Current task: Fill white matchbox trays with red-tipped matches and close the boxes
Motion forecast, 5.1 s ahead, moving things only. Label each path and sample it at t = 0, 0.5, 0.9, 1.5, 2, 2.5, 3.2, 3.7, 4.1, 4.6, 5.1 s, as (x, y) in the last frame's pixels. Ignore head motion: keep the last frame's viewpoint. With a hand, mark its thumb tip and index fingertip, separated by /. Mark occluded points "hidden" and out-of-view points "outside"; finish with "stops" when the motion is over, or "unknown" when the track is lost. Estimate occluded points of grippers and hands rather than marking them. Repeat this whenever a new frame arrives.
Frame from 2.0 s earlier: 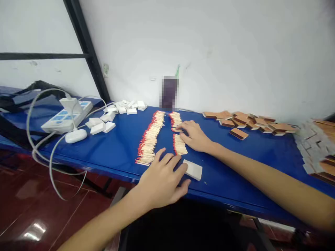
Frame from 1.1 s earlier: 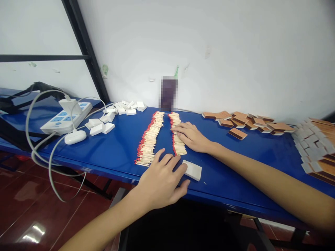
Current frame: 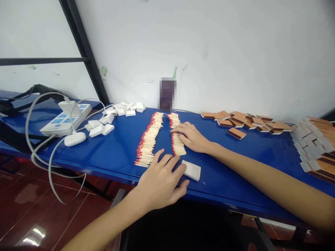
bunch of red-tipped matches: (178, 145) (178, 145) (178, 144) (177, 142) (176, 140) (175, 139) (175, 139) (176, 139) (182, 150) stops
left hand: (187, 180)/(186, 169) (187, 180)/(186, 170) (186, 180)/(185, 171) (185, 179)/(186, 171) (184, 177)/(185, 169) (179, 173)/(183, 172) stops
right hand: (178, 133)/(169, 133) (177, 141)/(169, 127) (180, 158)/(167, 130) (178, 153)/(166, 128) (176, 148)/(167, 129) (175, 143)/(168, 132) (176, 142)/(170, 136) (176, 142)/(171, 140) (183, 153)/(177, 153) stops

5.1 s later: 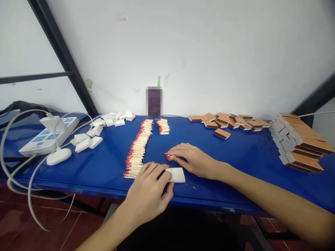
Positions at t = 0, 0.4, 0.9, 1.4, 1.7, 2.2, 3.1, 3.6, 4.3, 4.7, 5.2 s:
white matchbox tray: (175, 175) (175, 175) (175, 173) (173, 171) (171, 170) (170, 171) (171, 172) (173, 171) (174, 172) stops
bunch of red-tipped matches: (172, 156) (172, 156) (172, 156) (172, 157) (171, 158) (169, 169) (170, 172) (172, 170) (173, 171) stops
left hand: (170, 181)/(172, 182) (170, 182)/(172, 182) (168, 179)/(171, 179) (167, 178)/(170, 165) (166, 176)/(166, 157) (166, 176)/(167, 158) (166, 175)/(169, 164) (166, 177)/(169, 171) (166, 177)/(167, 178) (165, 177)/(169, 178) (170, 178)/(172, 172)
right hand: (173, 159)/(166, 159) (174, 158)/(166, 159) (174, 157)/(167, 158) (175, 156)/(168, 155) (175, 161)/(165, 159) (172, 171)/(164, 172) (175, 169)/(167, 173) (179, 161)/(178, 164) (181, 177)/(179, 171) (181, 178)/(174, 178) (179, 181)/(179, 175)

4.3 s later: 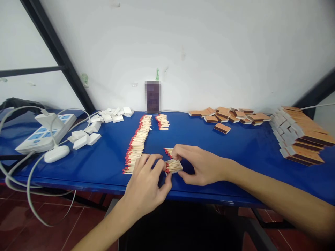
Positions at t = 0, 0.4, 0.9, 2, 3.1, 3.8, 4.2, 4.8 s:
white matchbox tray: (173, 167) (175, 168) (175, 169) (176, 170) (178, 172) stops
bunch of red-tipped matches: (173, 166) (175, 168) (174, 168) (175, 169) (178, 172) stops
left hand: (166, 172)/(166, 174) (165, 172)/(169, 173) (170, 173)/(171, 167) (170, 175)/(174, 159) (173, 176)/(178, 167) stops
right hand: (181, 172)/(179, 166) (181, 173)/(174, 173) (179, 176)/(179, 170) (180, 175)/(184, 165) (179, 157)/(168, 149) (175, 155)/(168, 154) stops

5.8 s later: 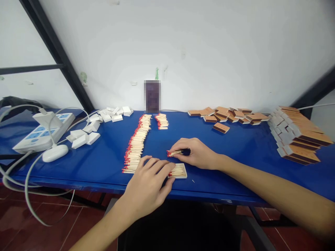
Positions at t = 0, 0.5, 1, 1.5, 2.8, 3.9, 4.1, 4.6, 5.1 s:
white matchbox tray: (177, 171) (172, 166) (171, 167) (172, 166) stops
bunch of red-tipped matches: (177, 170) (171, 166) (170, 167) (172, 166) stops
left hand: (172, 175)/(177, 168) (166, 170)/(166, 150) (168, 171)/(170, 156) (167, 171)/(168, 169) (168, 172)/(171, 169) (169, 172)/(172, 169) (168, 173)/(171, 165) (169, 172)/(171, 165) (168, 172)/(171, 162)
right hand: (173, 155)/(168, 156) (174, 161)/(169, 159) (172, 169)/(168, 170) (183, 157)/(180, 158) (178, 156)/(176, 157) (177, 157)/(173, 156) (177, 155)/(173, 152) (177, 155)/(178, 156) (177, 154)/(180, 157)

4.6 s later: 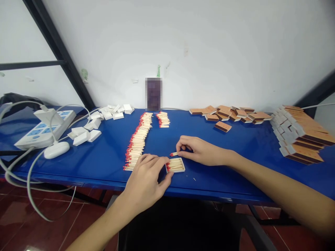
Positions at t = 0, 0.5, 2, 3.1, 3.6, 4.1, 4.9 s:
right hand: (178, 153)/(179, 155) (178, 152)/(181, 155) (177, 164)/(181, 163) (174, 162)/(178, 161) (176, 160)/(176, 159) (175, 159)/(174, 159) (181, 141)/(179, 143)

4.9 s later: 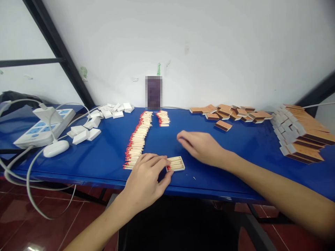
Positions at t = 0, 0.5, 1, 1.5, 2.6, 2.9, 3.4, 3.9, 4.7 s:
orange-brown matchbox sleeve: (224, 125) (212, 127) (186, 159) (184, 158) (176, 166) (177, 166) (334, 149) (312, 145) (315, 144)
left hand: (170, 169)/(173, 167) (168, 167)/(171, 155) (167, 166)/(168, 154) (169, 170)/(176, 159) (170, 175)/(179, 164) (169, 174)/(179, 164) (178, 179)/(185, 178) (176, 182)/(184, 184) (176, 181)/(185, 183)
right hand: (181, 140)/(179, 142) (208, 129)/(210, 126) (184, 168)/(184, 156) (184, 169)/(181, 155) (175, 180)/(173, 166) (173, 179)/(173, 166) (328, 150)/(334, 144) (314, 152)/(311, 149) (316, 154)/(312, 150)

